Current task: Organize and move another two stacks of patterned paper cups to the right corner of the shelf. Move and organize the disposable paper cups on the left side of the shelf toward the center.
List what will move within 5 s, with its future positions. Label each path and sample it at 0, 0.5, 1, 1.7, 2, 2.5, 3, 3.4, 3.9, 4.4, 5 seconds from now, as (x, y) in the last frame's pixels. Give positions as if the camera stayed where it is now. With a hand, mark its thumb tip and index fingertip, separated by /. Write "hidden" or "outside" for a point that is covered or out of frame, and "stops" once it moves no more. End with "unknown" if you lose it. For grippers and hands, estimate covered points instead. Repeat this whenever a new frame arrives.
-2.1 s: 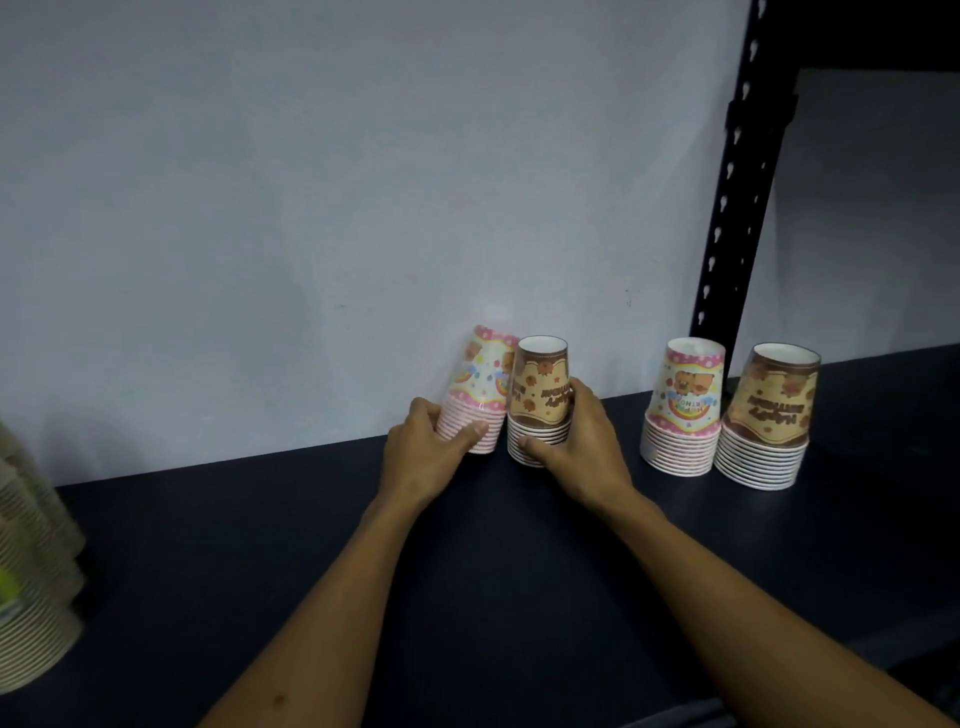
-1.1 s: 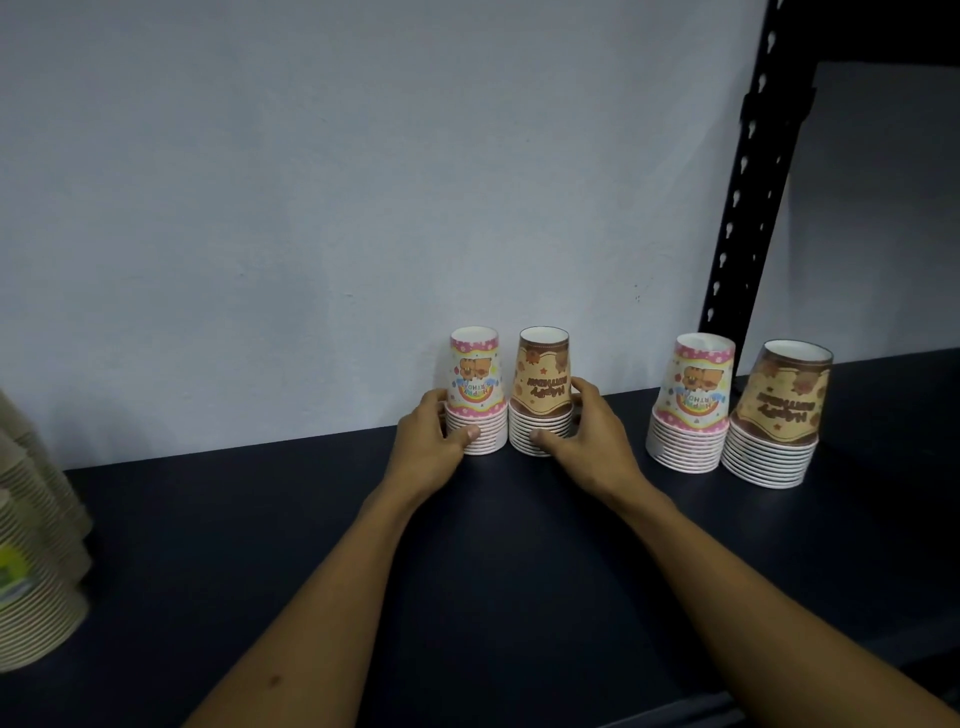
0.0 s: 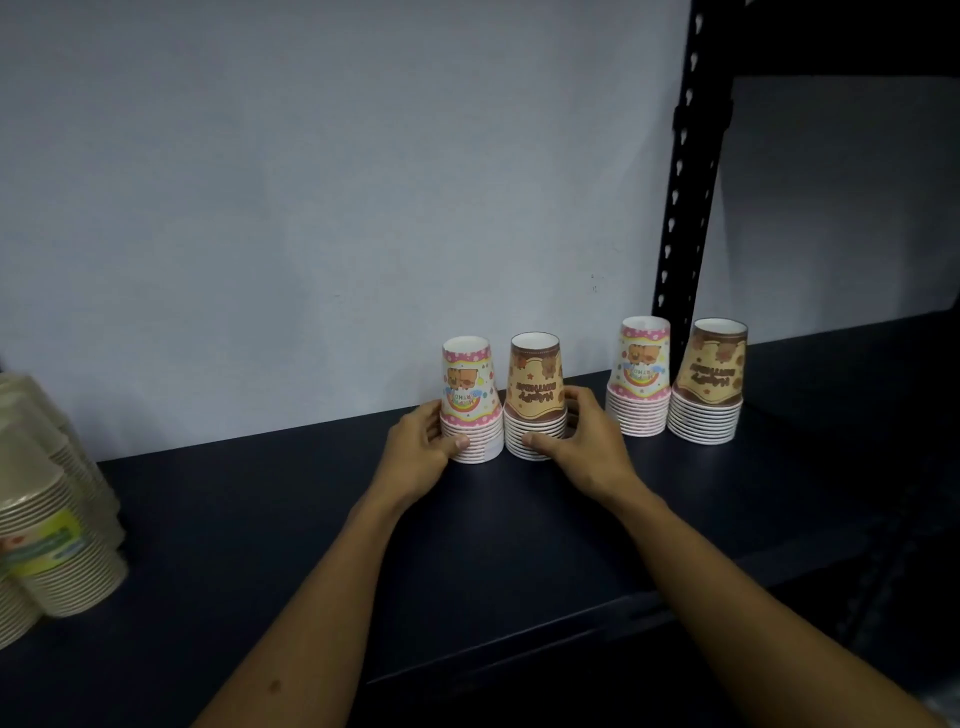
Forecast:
pink patterned cup stack: (471, 399) (570, 422) (646, 410) (645, 408) (646, 408) (646, 408) (637, 417) stops
brown patterned cup stack: (534, 396) (645, 424) (721, 418) stops
beige disposable cup stack: (12, 608) (12, 608) (12, 608) (12, 608) (12, 608) (12, 608) (12, 608) (12, 608) (12, 608) outside (105, 516)
beige disposable cup stack: (45, 525) (45, 525) (45, 525) (45, 525) (45, 525) (45, 525) (45, 525) (45, 525) (45, 525) (35, 516) (188, 487)
left hand: (467, 441)/(457, 400) (561, 467)/(551, 419) (634, 449)/(619, 421) (646, 457)/(609, 430) (649, 462)/(612, 433) (650, 470)/(613, 435) (599, 480)/(569, 460) (473, 551)/(455, 523) (50, 665)/(40, 639) outside (139, 580)/(101, 537)
right hand: (524, 438)/(552, 389) (636, 474)/(667, 417) (709, 465)/(747, 422) (710, 475)/(754, 438) (715, 478)/(746, 442) (713, 479)/(745, 454) (746, 516)/(761, 506) (574, 556)/(586, 556) (194, 618)/(217, 563) (38, 607)/(74, 527) (199, 557)/(212, 502)

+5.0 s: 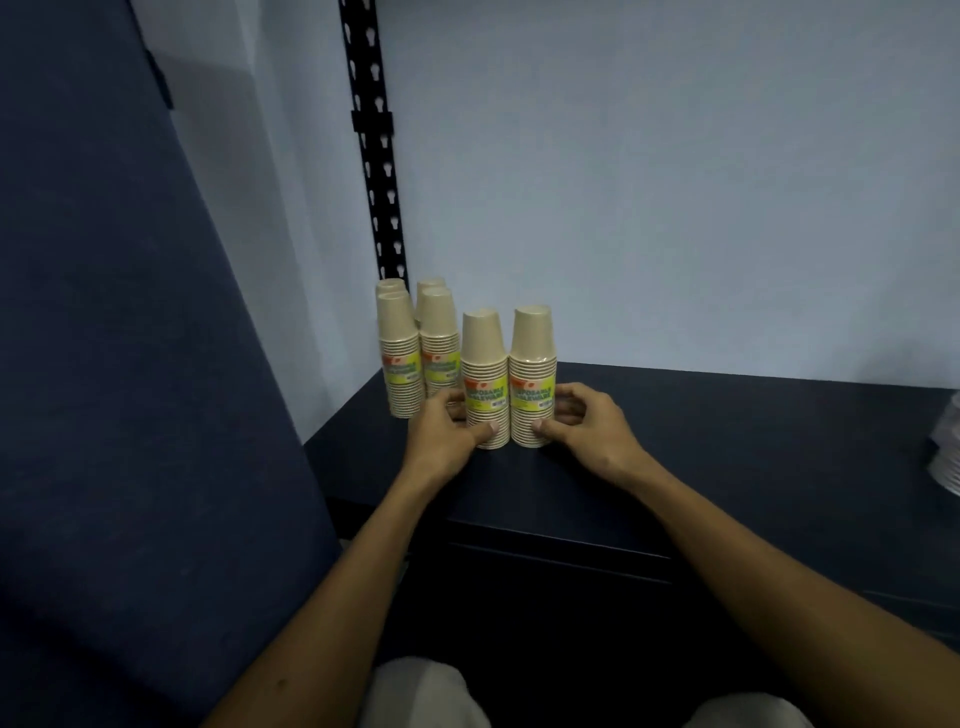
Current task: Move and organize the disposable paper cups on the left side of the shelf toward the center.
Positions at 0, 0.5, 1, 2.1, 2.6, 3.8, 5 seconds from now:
beige disposable cup stack: (485, 380) (624, 362) (636, 352) (634, 355) (636, 354) (631, 335) (631, 335)
beige disposable cup stack: (533, 377) (669, 365) (675, 357) (674, 362) (673, 361) (679, 300) (679, 300)
beige disposable cup stack: (399, 354) (399, 354) (399, 354) (399, 354) (399, 354) (395, 348) (540, 389)
beige disposable cup stack: (439, 345) (439, 345) (439, 345) (439, 345) (439, 345) (439, 345) (592, 392)
left hand: (497, 428)/(475, 394) (627, 411)/(604, 378) (634, 408)/(610, 378) (628, 415)/(612, 381) (627, 415)/(611, 381) (410, 401)/(385, 388) (545, 452)/(527, 411)
right hand: (532, 427)/(540, 393) (665, 413)/(674, 384) (672, 403)/(681, 376) (671, 409)/(677, 379) (670, 407)/(679, 377) (477, 415)/(488, 394) (580, 446)/(589, 407)

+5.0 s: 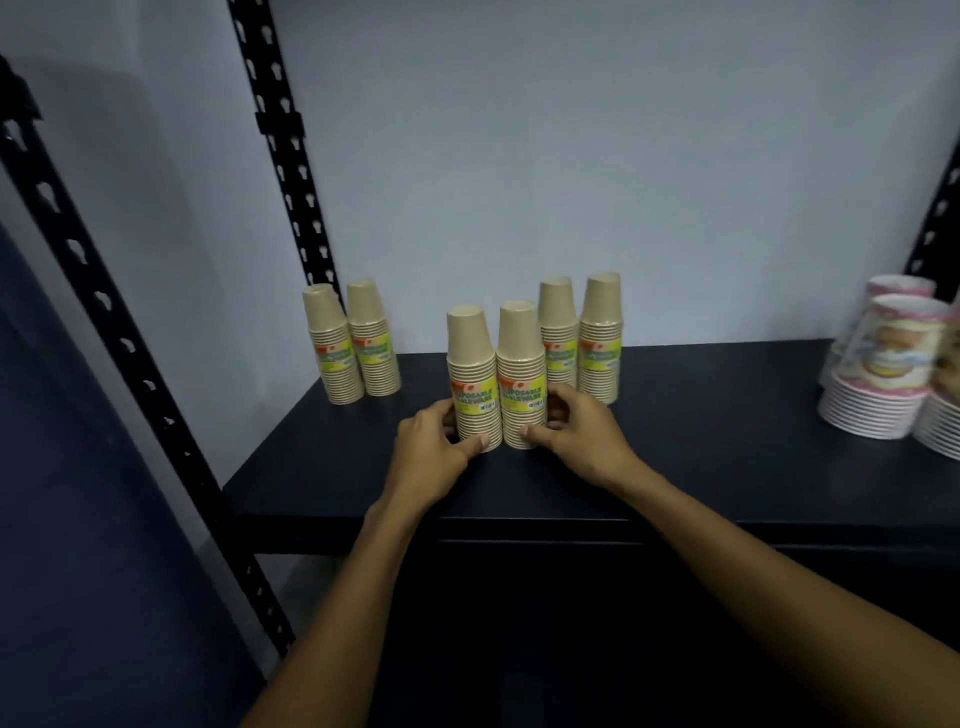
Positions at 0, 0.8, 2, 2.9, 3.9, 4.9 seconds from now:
beige disposable cup stack: (474, 378) (565, 364) (562, 361) (562, 361) (559, 296) (559, 296)
beige disposable cup stack: (522, 375) (615, 363) (612, 360) (612, 359) (612, 294) (612, 294)
left hand: (490, 439)/(469, 401) (582, 423)/(546, 396) (563, 422)/(544, 404) (561, 421)/(541, 415) (473, 437)/(455, 430) (348, 386)/(328, 360)
right hand: (522, 429)/(527, 391) (609, 419)/(620, 383) (612, 419)/(619, 391) (611, 416)/(623, 402) (534, 471)/(535, 449) (368, 382)/(381, 348)

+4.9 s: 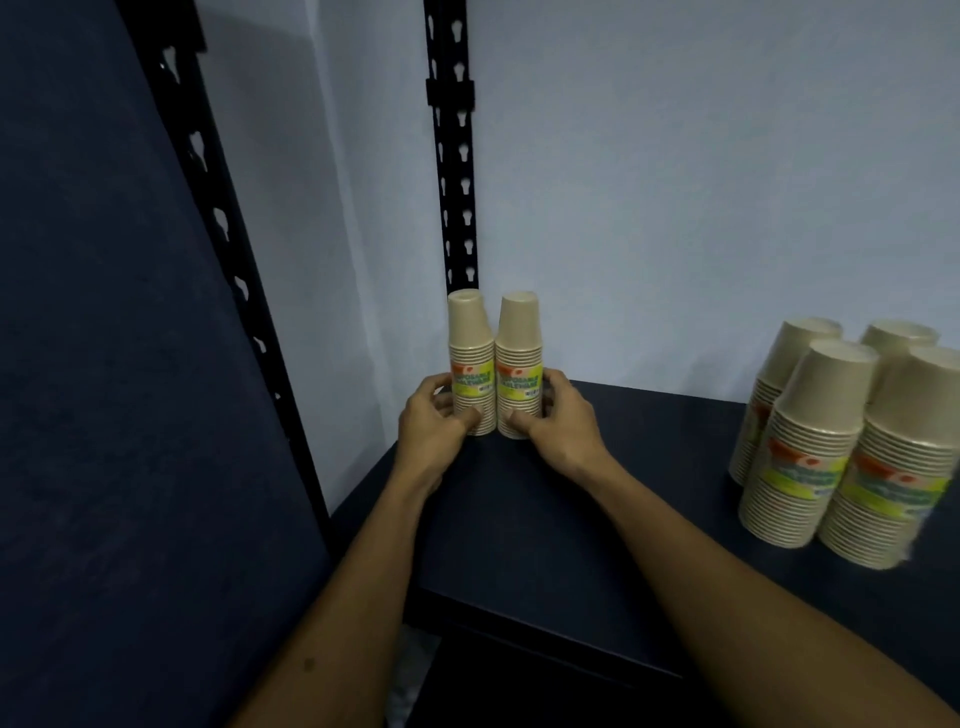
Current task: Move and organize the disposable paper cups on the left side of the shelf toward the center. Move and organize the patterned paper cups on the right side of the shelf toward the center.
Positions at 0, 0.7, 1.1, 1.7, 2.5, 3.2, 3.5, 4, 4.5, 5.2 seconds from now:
beige disposable cup stack: (471, 363) (663, 492) (866, 523) (831, 496) (826, 490) (825, 489) (823, 487) (828, 489) (835, 493) (835, 493)
beige disposable cup stack: (519, 365) (759, 520) outside (946, 521) (945, 515) (939, 510) stops
left hand: (480, 411)/(460, 375) (666, 574)/(630, 508) (868, 617)/(811, 534) (821, 590)/(778, 519) (809, 589)/(762, 527) (815, 595)/(772, 556) (814, 592)/(766, 555) (819, 591)/(775, 561) (953, 707)/(914, 662) outside
right hand: (505, 412)/(524, 371) (730, 615)/(741, 516) (945, 661)/outside (907, 625)/(929, 552) (914, 618)/(930, 558) (901, 609)/(939, 559) (911, 613)/(942, 559) (914, 613)/(942, 562) outside outside

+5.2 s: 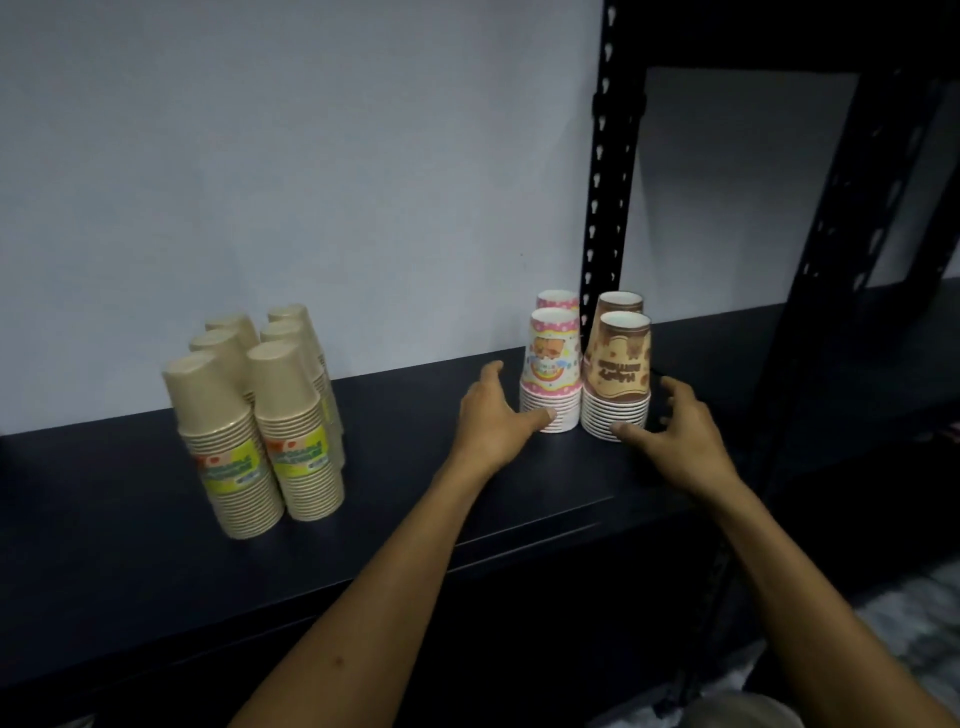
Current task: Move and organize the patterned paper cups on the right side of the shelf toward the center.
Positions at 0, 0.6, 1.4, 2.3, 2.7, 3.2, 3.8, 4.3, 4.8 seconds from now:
pink patterned cup stack: (550, 371) (493, 380) (391, 373) (387, 375) stops
brown patterned cup stack: (617, 377) (558, 379) (454, 369) (445, 372) (443, 372) (442, 372) (443, 358) stops
pink patterned cup stack: (555, 302) (555, 302) (555, 302) (555, 302) (555, 302) (555, 302) (555, 302) (555, 302) (557, 342)
brown patterned cup stack: (615, 303) (615, 303) (615, 303) (615, 303) (615, 303) (615, 303) (615, 303) (615, 303) (613, 346)
left hand: (554, 414)/(500, 362) (528, 418)/(478, 386) (418, 407)/(367, 389) (409, 412)/(369, 396) (410, 409)/(367, 393) (415, 408)/(357, 391) (429, 447)/(413, 430) (557, 420)/(539, 400) (571, 381)/(529, 347)
right hand: (610, 431)/(659, 381) (548, 419)/(579, 372) (454, 410)/(477, 367) (457, 412)/(472, 370) (456, 411)/(471, 370) (455, 410)/(472, 367) (487, 426)/(502, 393) (615, 404)/(643, 384) (605, 384)/(633, 345)

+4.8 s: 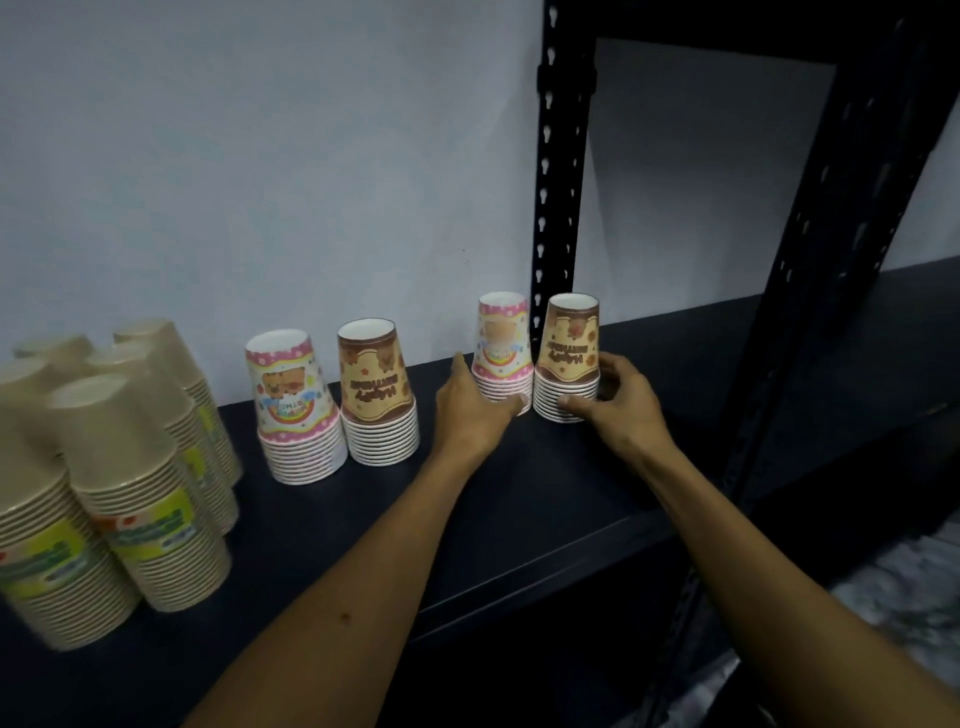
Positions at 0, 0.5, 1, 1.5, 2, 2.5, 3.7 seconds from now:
pink patterned cup stack: (502, 354) (490, 377) (381, 452) (323, 447) stops
brown patterned cup stack: (567, 359) (562, 378) (471, 434) (413, 432) (412, 427) stops
left hand: (521, 397)/(473, 357) (504, 423)/(468, 392) (401, 518)/(356, 459) (354, 502)/(285, 471) (345, 514)/(291, 474) (337, 514)/(282, 485) (84, 675)/(105, 677)
right hand: (559, 400)/(589, 353) (561, 423)/(584, 370) (484, 491)/(492, 409) (425, 488)/(434, 412) (428, 489)/(448, 423) (421, 493)/(436, 430) (414, 515)/(468, 504)

